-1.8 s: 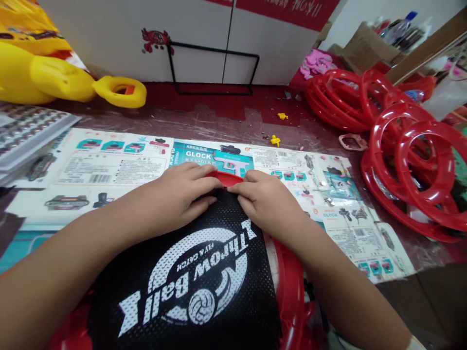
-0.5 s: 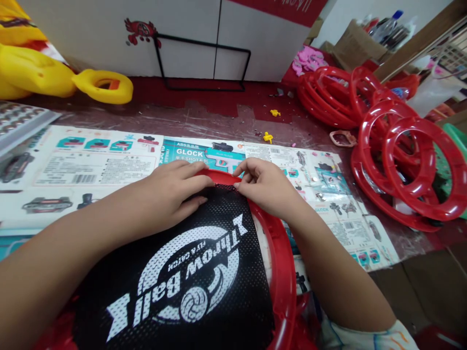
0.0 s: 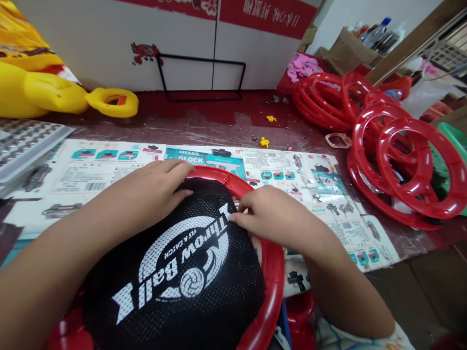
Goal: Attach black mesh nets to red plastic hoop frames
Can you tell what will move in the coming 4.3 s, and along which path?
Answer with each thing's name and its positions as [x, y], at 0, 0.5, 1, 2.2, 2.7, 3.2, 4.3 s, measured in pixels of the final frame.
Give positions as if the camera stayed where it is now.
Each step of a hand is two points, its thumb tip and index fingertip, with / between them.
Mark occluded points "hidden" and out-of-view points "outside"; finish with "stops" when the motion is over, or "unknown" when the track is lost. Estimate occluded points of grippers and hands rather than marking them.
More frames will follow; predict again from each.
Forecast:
black Throw Ball mesh net: [175, 264] [185, 280] [188, 280] [191, 272] [192, 270] [189, 271] [185, 273]
red hoop frame with pegs: [169, 272] [177, 286] [183, 284] [186, 278] [187, 276] [184, 278] [181, 278]
left hand: [191, 189]/[194, 178] [181, 197]/[181, 183] [210, 203]/[215, 189] [206, 200]/[219, 184] [209, 201]/[217, 184] [205, 199]/[216, 182] [204, 202]/[212, 189]
right hand: [232, 214]/[243, 224] [235, 208]/[229, 207] [235, 192]/[219, 181] [233, 184]/[217, 190] [233, 185]/[216, 191] [230, 185]/[217, 191] [234, 184]/[232, 175]

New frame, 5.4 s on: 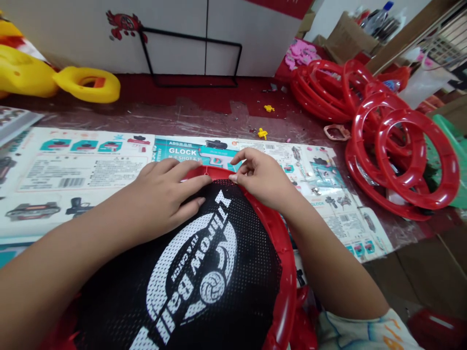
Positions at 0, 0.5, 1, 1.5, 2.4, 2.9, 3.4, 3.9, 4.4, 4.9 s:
black Throw Ball mesh net: [184, 274] [175, 270] [192, 273] [191, 271] stops
red hoop frame with pegs: [177, 282] [169, 276] [183, 279] [183, 275] [180, 275] [178, 272] [179, 271] [179, 271] [182, 272] [183, 271]
left hand: [202, 197]/[210, 181] [183, 184]/[193, 172] [170, 184]/[170, 167] [207, 178]/[202, 184] [209, 173]/[203, 179] [209, 174]/[203, 181] [209, 175]/[202, 182] [211, 175]/[205, 181] [211, 177]/[206, 183] [210, 176]/[203, 185]
right hand: [233, 176]/[232, 166] [235, 187]/[246, 199] [231, 195]/[231, 201] [225, 185]/[227, 192] [236, 179]/[237, 188] [236, 179]/[236, 188] [236, 178]/[238, 188] [238, 181]/[235, 189] [243, 198]/[251, 206] [252, 196]/[252, 204]

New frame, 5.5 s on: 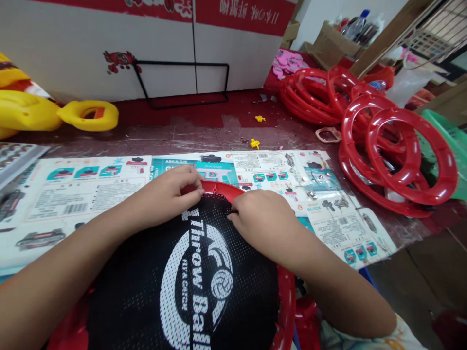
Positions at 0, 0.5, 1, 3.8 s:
black Throw Ball mesh net: [187, 282] [186, 282] [185, 282] [164, 197]
red hoop frame with pegs: [180, 287] [179, 287] [177, 288] [145, 213]
right hand: [236, 213]/[239, 218] [239, 209]/[240, 214] [241, 203]/[234, 192] [246, 160]/[247, 156]

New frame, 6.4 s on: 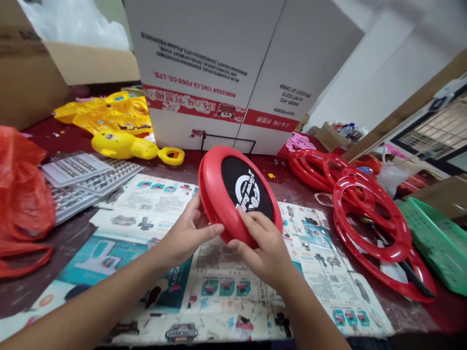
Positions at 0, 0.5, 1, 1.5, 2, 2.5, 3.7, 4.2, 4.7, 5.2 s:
black Throw Ball mesh net: [248, 193] [220, 190] [213, 179] [206, 182] [207, 171] [209, 182] hidden hidden hidden hidden
red hoop frame with pegs: [235, 202] [213, 194] [196, 184] [185, 183] [192, 181] [187, 184] stops
red ribbed cover ring: [242, 198] [249, 184] [204, 182] [197, 181] [191, 179] [197, 179] [191, 178] stops
left hand: [227, 219]/[222, 187] [216, 217]/[210, 180] [211, 216]/[198, 173] [210, 217]/[194, 162] [210, 219]/[189, 157] [215, 221]/[192, 162] [212, 221]/[188, 158] [212, 219]/[187, 158] [213, 221]/[188, 159] [211, 216]/[190, 159]
right hand: [231, 238]/[234, 202] [277, 228]/[275, 196] [236, 234]/[234, 205] [232, 232]/[232, 206] stops

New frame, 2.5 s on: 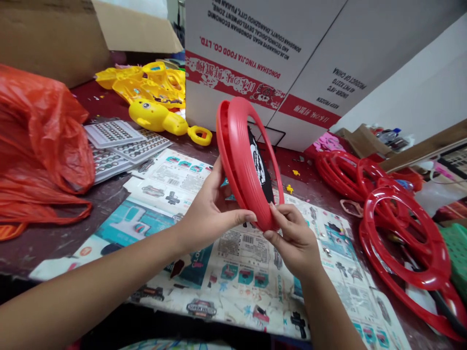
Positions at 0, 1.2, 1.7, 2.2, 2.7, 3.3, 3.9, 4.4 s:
left hand: [264, 214]/[239, 146] [261, 214]/[235, 141] [261, 212]/[234, 141] [261, 213]/[236, 142] [261, 208]/[238, 142] [260, 214]/[230, 140] [261, 213]/[230, 138] [258, 209]/[232, 143]

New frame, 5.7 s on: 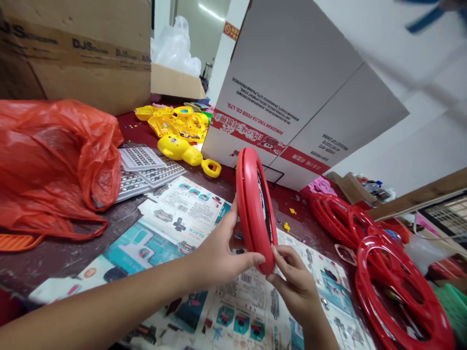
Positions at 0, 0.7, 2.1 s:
black Throw Ball mesh net: [264, 206] [270, 214] outside
red hoop frame with pegs: [248, 212] [262, 217] outside
red ribbed cover ring: [259, 210] [265, 217] outside
left hand: [268, 257]/[247, 196] [249, 225]/[239, 209] outside/[222, 292]
right hand: [268, 271]/[268, 248] [241, 274]/[244, 252] outside/[363, 326]

